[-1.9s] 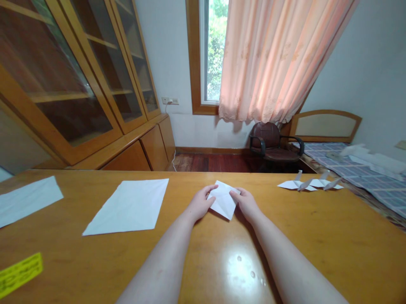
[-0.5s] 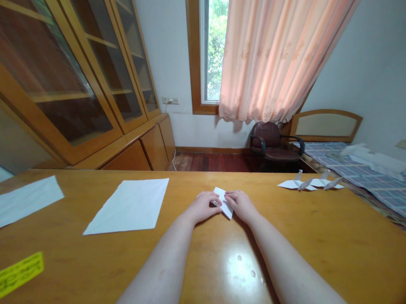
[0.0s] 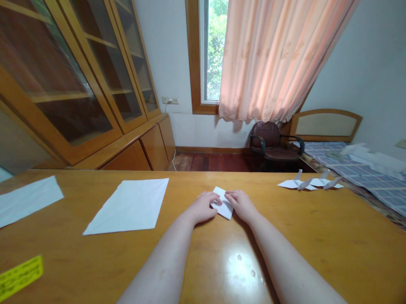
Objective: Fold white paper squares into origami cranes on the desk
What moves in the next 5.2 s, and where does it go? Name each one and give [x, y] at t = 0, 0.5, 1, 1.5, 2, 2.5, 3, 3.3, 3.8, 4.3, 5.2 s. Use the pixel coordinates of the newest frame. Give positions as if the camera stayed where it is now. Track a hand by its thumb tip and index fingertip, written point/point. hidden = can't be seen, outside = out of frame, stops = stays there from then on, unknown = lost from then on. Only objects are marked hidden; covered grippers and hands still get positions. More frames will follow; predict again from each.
left hand: [214, 211]/[223, 206] [222, 214]/[224, 206] [218, 201]/[220, 203] [208, 202]/[215, 191] [207, 201]/[213, 192] [212, 203]/[218, 195] [213, 198]/[216, 196] [211, 195]/[211, 197] [217, 206]/[227, 202] [220, 207]/[228, 203] [220, 199]/[224, 200]
right hand: [226, 196]/[222, 199] [226, 195]/[223, 201] [228, 193]/[224, 199] [225, 203]/[224, 194] [225, 207]/[222, 195] [230, 200]/[225, 198] [228, 196]/[227, 201] [232, 194]/[231, 197] [236, 192]/[236, 196] [235, 195]/[238, 197] [237, 188]/[235, 198]

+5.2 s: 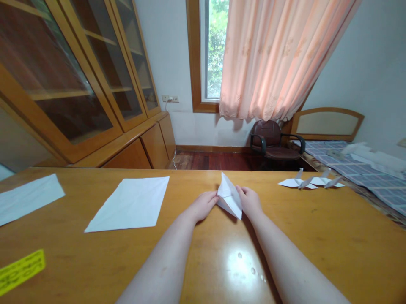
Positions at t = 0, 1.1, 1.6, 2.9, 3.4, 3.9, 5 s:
partly folded white origami paper: [229, 198] [223, 199] [221, 196] [221, 195] [220, 194] [220, 194] [218, 196]
left hand: [220, 198]/[225, 199] [217, 200]/[219, 187] [215, 198]/[215, 188] [216, 196]/[216, 184] [216, 200]/[217, 187] [218, 200]/[215, 186] [213, 202]/[210, 185]
right hand: [237, 186]/[236, 196] [227, 196]/[226, 199] [223, 202]/[222, 200] [219, 213]/[215, 199] [225, 198]/[222, 203] [225, 200]/[223, 205] [226, 205]/[222, 200]

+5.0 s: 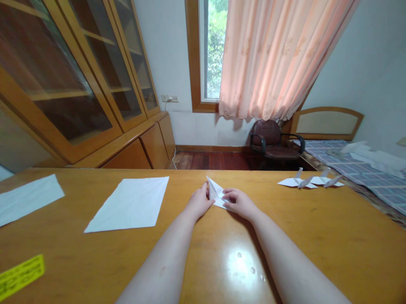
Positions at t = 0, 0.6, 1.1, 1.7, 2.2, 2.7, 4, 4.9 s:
partly folded white origami paper: [218, 196] [217, 197] [215, 196] [222, 187] stops
left hand: [213, 201]/[210, 185] [209, 197]/[206, 181] [208, 196]/[201, 176] [219, 205]/[222, 194] [220, 209]/[225, 200] [220, 209]/[226, 208] [220, 210]/[224, 205] [210, 192]/[208, 182]
right hand: [226, 204]/[222, 200] [225, 203]/[220, 199] [221, 211]/[218, 198] [226, 199]/[224, 192] [227, 200]/[223, 192] [228, 203]/[221, 196] [224, 207]/[222, 194] [223, 208]/[219, 203]

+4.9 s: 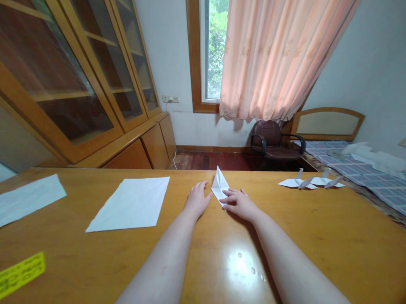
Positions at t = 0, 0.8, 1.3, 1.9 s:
partly folded white origami paper: [221, 188] [218, 197] stops

